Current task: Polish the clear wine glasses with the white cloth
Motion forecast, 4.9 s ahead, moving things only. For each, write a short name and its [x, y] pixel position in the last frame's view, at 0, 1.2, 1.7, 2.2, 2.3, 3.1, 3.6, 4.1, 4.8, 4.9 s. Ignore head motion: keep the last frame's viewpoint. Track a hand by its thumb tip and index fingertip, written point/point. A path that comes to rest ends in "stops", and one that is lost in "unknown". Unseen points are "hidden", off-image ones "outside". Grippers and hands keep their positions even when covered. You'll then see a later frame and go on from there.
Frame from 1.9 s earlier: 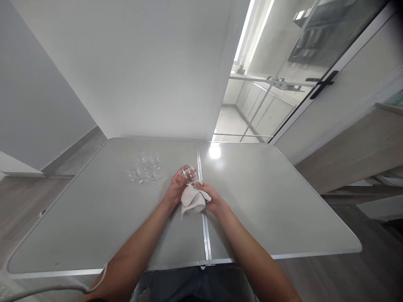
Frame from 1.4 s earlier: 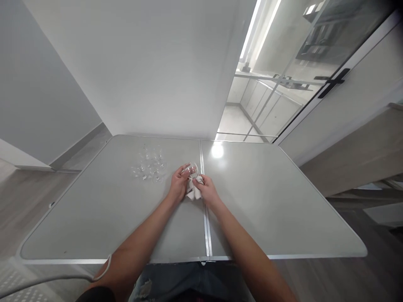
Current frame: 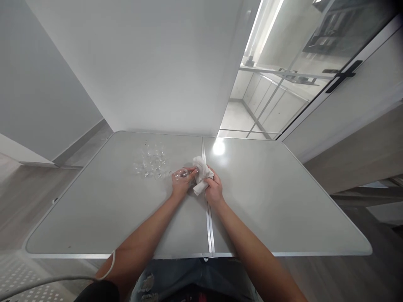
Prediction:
white cloth: [202, 175] [202, 174] [201, 176] [200, 177] [200, 178] [201, 178] [201, 178] [201, 181] [202, 184] [205, 191]
right hand: [203, 180]/[203, 167] [203, 180]/[203, 166] [203, 180]/[202, 166] [202, 180]/[200, 169] [202, 180]/[200, 170] [203, 180]/[200, 169] [203, 180]/[199, 170] [203, 179]/[201, 176] [210, 181]/[207, 175] [208, 182]/[204, 178]

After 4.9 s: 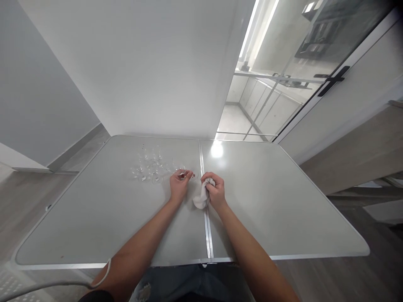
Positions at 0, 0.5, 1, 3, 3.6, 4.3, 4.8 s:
white cloth: [203, 195] [200, 195] [202, 193] [188, 187] [207, 193] [218, 193] [216, 177]
clear wine glass: [181, 172] [190, 169] [195, 173] [221, 154] stops
clear wine glass: [157, 166] [157, 166] [157, 166] [175, 168] [190, 174] [204, 180] [200, 173]
left hand: [192, 173]/[191, 175] [196, 176]/[197, 177] [201, 179]/[203, 177] [186, 170]/[192, 176] [190, 174]/[192, 165] [199, 182]/[209, 187] [198, 179]/[198, 169]
right hand: [206, 186]/[203, 181] [195, 183]/[194, 179] [201, 181]/[199, 181] [182, 168]/[183, 171] [204, 175]/[205, 178] [215, 178]/[214, 180] [229, 162]/[215, 161]

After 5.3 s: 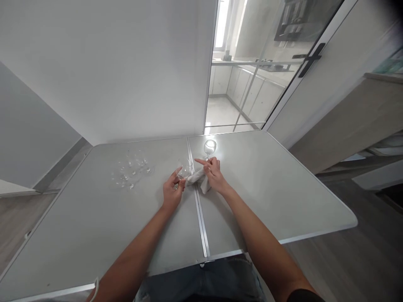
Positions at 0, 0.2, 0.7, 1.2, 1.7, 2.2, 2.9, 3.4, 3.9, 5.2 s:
white cloth: [201, 178] [200, 176] [206, 165] [196, 179] [202, 179] [199, 177] [199, 180] [196, 177] [205, 167] [185, 160]
clear wine glass: [185, 174] [185, 173] [191, 174] [194, 179] [198, 180] [194, 178] [195, 180] [192, 177] [197, 173] [184, 171]
left hand: [185, 179]/[181, 167] [186, 179]/[182, 167] [191, 182]/[188, 170] [190, 186]/[189, 175] [192, 184]/[197, 186] [190, 184]/[190, 174] [191, 185]/[192, 191] [189, 183]/[188, 173] [189, 181]/[193, 175] [186, 180]/[181, 178]
right hand: [206, 164]/[197, 160] [203, 167]/[198, 159] [215, 159]/[213, 151] [202, 174]/[196, 159] [207, 173]/[197, 164] [208, 164]/[198, 157] [206, 170]/[193, 170] [201, 170]/[198, 157] [212, 167]/[212, 155] [192, 180]/[185, 168]

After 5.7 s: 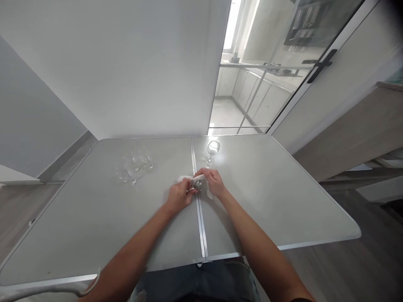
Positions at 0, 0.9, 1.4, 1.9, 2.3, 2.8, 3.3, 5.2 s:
white cloth: [199, 181] [190, 165] [199, 175] [195, 176] [186, 185] [193, 187] [192, 193] [192, 196]
clear wine glass: [196, 185] [192, 175] [199, 180] [192, 173] [185, 170] [183, 171] stops
left hand: [195, 190]/[189, 188] [188, 185]/[184, 188] [195, 187]/[187, 190] [193, 181]/[193, 178] [191, 182]/[189, 185] [190, 179]/[179, 177] [181, 179]/[184, 168] [181, 183]/[183, 168]
right hand: [204, 169]/[196, 179] [193, 180]/[185, 171] [208, 164]/[203, 169] [198, 172]/[196, 169] [190, 179]/[187, 174] [187, 186]/[186, 183] [188, 186]/[188, 187] [189, 184]/[188, 188]

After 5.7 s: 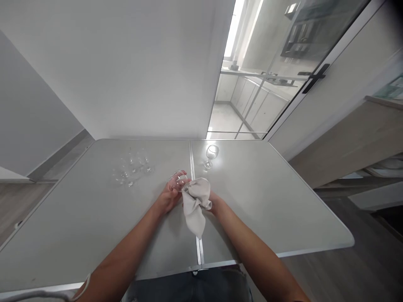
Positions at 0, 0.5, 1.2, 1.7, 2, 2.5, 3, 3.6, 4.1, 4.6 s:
white cloth: [196, 203] [193, 200] [195, 204] [194, 199] [184, 190] [185, 199] [188, 193] [192, 186] [190, 183] [190, 186]
clear wine glass: [181, 180] [181, 178] [181, 181] [180, 179] [178, 177] [179, 177] [172, 175] [171, 179] stops
left hand: [176, 190]/[184, 173] [177, 187]/[184, 173] [177, 189]/[185, 174] [177, 188]/[184, 174] [185, 181]/[182, 171] [179, 185]/[183, 173] [169, 176]/[172, 167] [186, 180]/[178, 177] [183, 178]/[176, 178] [183, 178]/[177, 177]

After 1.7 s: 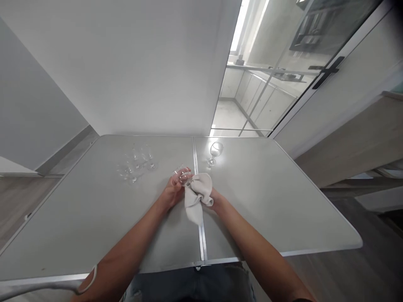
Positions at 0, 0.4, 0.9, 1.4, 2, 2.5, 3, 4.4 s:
white cloth: [197, 196] [187, 187] [188, 196] [191, 191] [195, 184] [193, 181] [193, 184] [194, 187]
clear wine glass: [183, 176] [181, 174] [182, 174] [176, 172] [174, 177] [170, 177] [173, 176] [168, 175]
left hand: [180, 185]/[188, 171] [188, 178]/[185, 169] [183, 182]/[186, 170] [172, 173]/[175, 164] [189, 177]/[181, 174] [186, 176]/[179, 175] [186, 175]/[180, 174] [183, 174]/[176, 175]

